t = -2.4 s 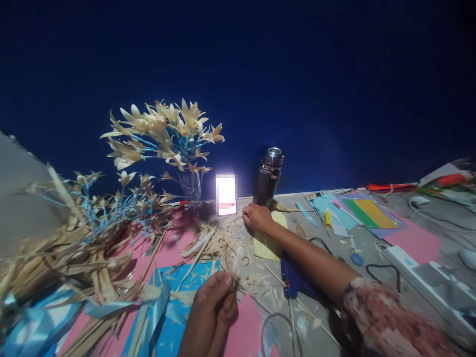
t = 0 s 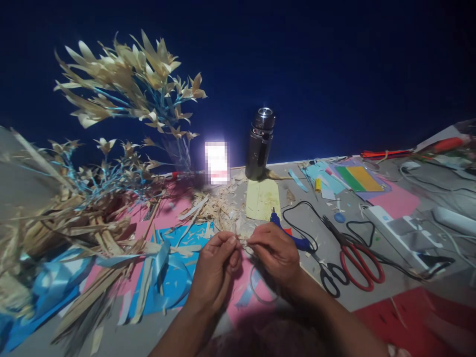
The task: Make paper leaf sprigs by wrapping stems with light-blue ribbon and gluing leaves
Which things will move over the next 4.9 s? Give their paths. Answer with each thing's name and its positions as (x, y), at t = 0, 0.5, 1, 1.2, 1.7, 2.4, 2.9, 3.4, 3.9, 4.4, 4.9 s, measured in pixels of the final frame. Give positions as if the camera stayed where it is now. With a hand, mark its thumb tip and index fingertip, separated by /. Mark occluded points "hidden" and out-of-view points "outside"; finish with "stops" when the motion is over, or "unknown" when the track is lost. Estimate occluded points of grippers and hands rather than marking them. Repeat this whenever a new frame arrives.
small cream leaf sprig: (242, 241) (244, 240) (246, 245) (246, 244) (244, 240) (240, 244) (232, 236) (216, 240) (222, 244) (226, 249) (238, 257)
left hand: (240, 238)/(234, 240) (244, 239)/(241, 243) (243, 242)/(241, 244) (245, 241)/(241, 246) (244, 241)/(239, 250) (241, 239)/(235, 247) (237, 244)/(231, 247) (217, 248)/(213, 250) (222, 254)/(217, 257) (226, 256)/(221, 258) (239, 257)/(233, 262)
right hand: (253, 242)/(245, 245) (251, 237)/(251, 241) (255, 236)/(252, 243) (253, 237)/(251, 243) (250, 233)/(251, 236) (249, 243)/(242, 247) (253, 239)/(251, 235) (258, 250)/(256, 254) (252, 257)/(254, 259) (249, 256)/(252, 257) (247, 260)/(243, 263)

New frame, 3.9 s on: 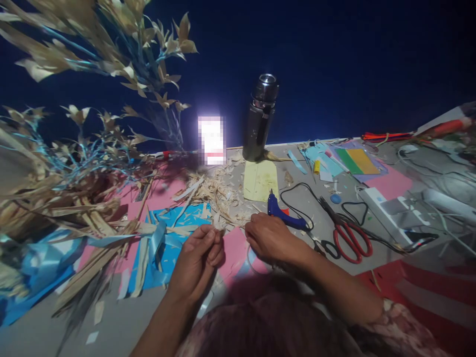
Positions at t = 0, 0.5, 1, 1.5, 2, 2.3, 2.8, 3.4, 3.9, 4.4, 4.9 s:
small cream leaf sprig: (219, 223) (223, 228) (236, 235) (233, 239) (237, 240) (227, 232) (240, 233) (242, 233) (239, 234) stops
left hand: (219, 233)/(215, 236) (224, 235)/(218, 237) (238, 236)/(231, 241) (228, 238)/(221, 243) (231, 240)/(226, 243) (226, 232)/(219, 233) (240, 238)/(234, 238) (239, 236)/(237, 237) (237, 236)/(234, 243) (237, 241)/(236, 245) (240, 246)/(239, 243)
right hand: (249, 236)/(251, 237) (246, 235)/(249, 236) (245, 239)/(241, 241) (254, 227)/(257, 240) (242, 239)/(235, 235) (257, 233)/(250, 239) (254, 231)/(252, 238) (252, 230)/(251, 238) (248, 233)/(247, 241) (246, 238)/(242, 243) (243, 239)/(243, 245)

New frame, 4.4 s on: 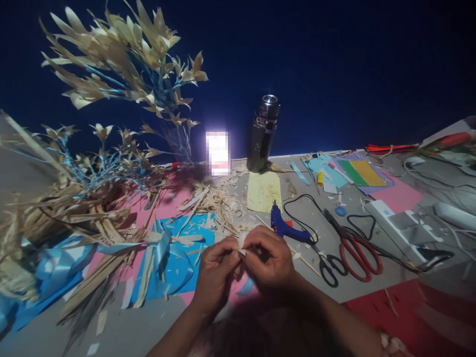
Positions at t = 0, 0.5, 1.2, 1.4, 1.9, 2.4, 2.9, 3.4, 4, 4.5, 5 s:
blue hot glue gun: (282, 225) (282, 225) (282, 225) (282, 225) (282, 225) (282, 225) (282, 225) (282, 225) (279, 225) (279, 224) (296, 229)
small cream leaf sprig: (241, 248) (244, 248) (245, 252) (246, 255) (248, 258) (249, 261) (247, 252) (239, 258) (230, 243) (228, 240) (224, 240)
left hand: (240, 252)/(239, 256) (243, 257)/(243, 254) (245, 256)/(241, 270) (239, 254)/(244, 262) (237, 256)/(241, 264) (239, 260)/(248, 263) (236, 254)/(240, 260) (238, 250)/(238, 254) (228, 248)/(228, 258) (224, 246)/(225, 255) (226, 245)/(226, 252)
right hand: (249, 249)/(245, 254) (247, 250)/(247, 256) (252, 256)/(246, 262) (253, 253)/(248, 258) (254, 256)/(248, 262) (255, 257)/(249, 263) (255, 254)/(254, 253) (248, 260)/(240, 268) (291, 236)/(287, 225) (290, 233)/(284, 224) (303, 242)/(286, 235)

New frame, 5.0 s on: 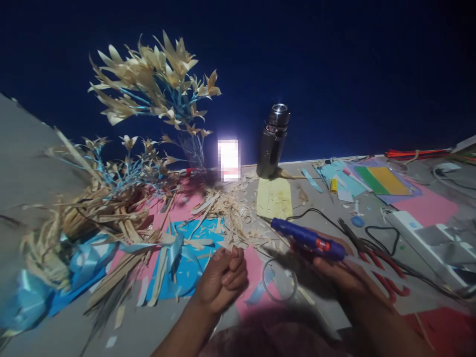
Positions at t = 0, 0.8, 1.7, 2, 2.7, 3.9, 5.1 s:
blue hot glue gun: (306, 239) (278, 272) (290, 228) stops
small cream leaf sprig: (234, 246) (233, 251) (241, 257) (246, 257) (253, 273) (255, 263) (239, 246)
left hand: (235, 250)/(235, 258) (238, 255)/(236, 276) (249, 254)/(249, 268) (244, 256)/(248, 271) (249, 267)/(251, 277) (248, 262)/(251, 268) (237, 247)/(231, 252)
right hand: (314, 253)/(296, 245) (289, 292)/(273, 278) (300, 236)/(292, 222) (260, 259)/(263, 266) (254, 264)/(255, 271) (260, 260)/(261, 264) (261, 243)/(258, 247)

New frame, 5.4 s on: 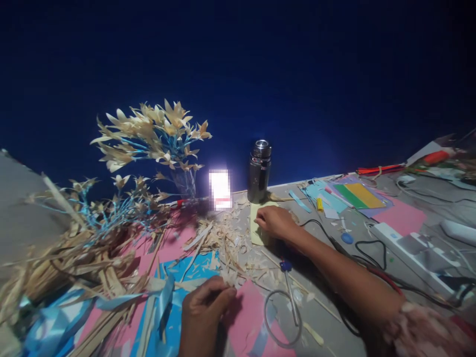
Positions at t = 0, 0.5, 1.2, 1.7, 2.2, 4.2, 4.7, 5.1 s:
blue hot glue gun: (285, 263) (285, 263) (285, 263) (285, 263) (287, 254) (300, 269) (295, 265) (295, 266)
small cream leaf sprig: (231, 282) (226, 276) (217, 269) (231, 275) (235, 274) (249, 259) stops
cream leaf piece: hidden hidden (243, 215) (239, 275) hidden hidden hidden hidden
left hand: (234, 286)/(229, 299) (227, 279)/(224, 289) (221, 271)/(218, 284) (234, 272)/(224, 282) (234, 270)/(221, 279) (247, 254)/(236, 264) stops
right hand: (256, 221)/(258, 223) (237, 209)/(239, 203) (241, 214)/(249, 217) (242, 276)/(251, 276) (293, 267)/(285, 256) (317, 292)/(303, 301) (318, 287)/(306, 299) (313, 288)/(301, 296)

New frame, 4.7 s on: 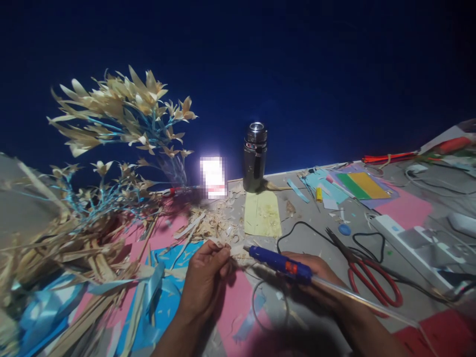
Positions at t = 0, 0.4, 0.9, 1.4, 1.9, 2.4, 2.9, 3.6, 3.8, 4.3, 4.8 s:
small cream leaf sprig: (236, 252) (236, 253) (232, 252) (244, 263) (242, 269) (248, 268) (246, 266) (248, 273) (250, 276) (244, 279) (250, 282)
left hand: (233, 247)/(221, 256) (232, 247)/(221, 256) (229, 247)/(219, 255) (239, 252)/(227, 258) (241, 262)/(231, 267) (251, 269)/(249, 277) (252, 268)/(248, 276) (240, 275)/(236, 275) (241, 277)/(238, 278) (249, 281)/(248, 281) (249, 280)/(246, 292)
right hand: (304, 286)/(293, 294) (300, 286)/(289, 289) (292, 267)/(286, 259) (266, 266)/(259, 269) (255, 264)/(250, 270) (248, 255)/(252, 253) (245, 256)/(248, 257) (250, 269)/(252, 268) (252, 271)/(250, 275) (256, 269)/(250, 276) (256, 273)/(249, 280)

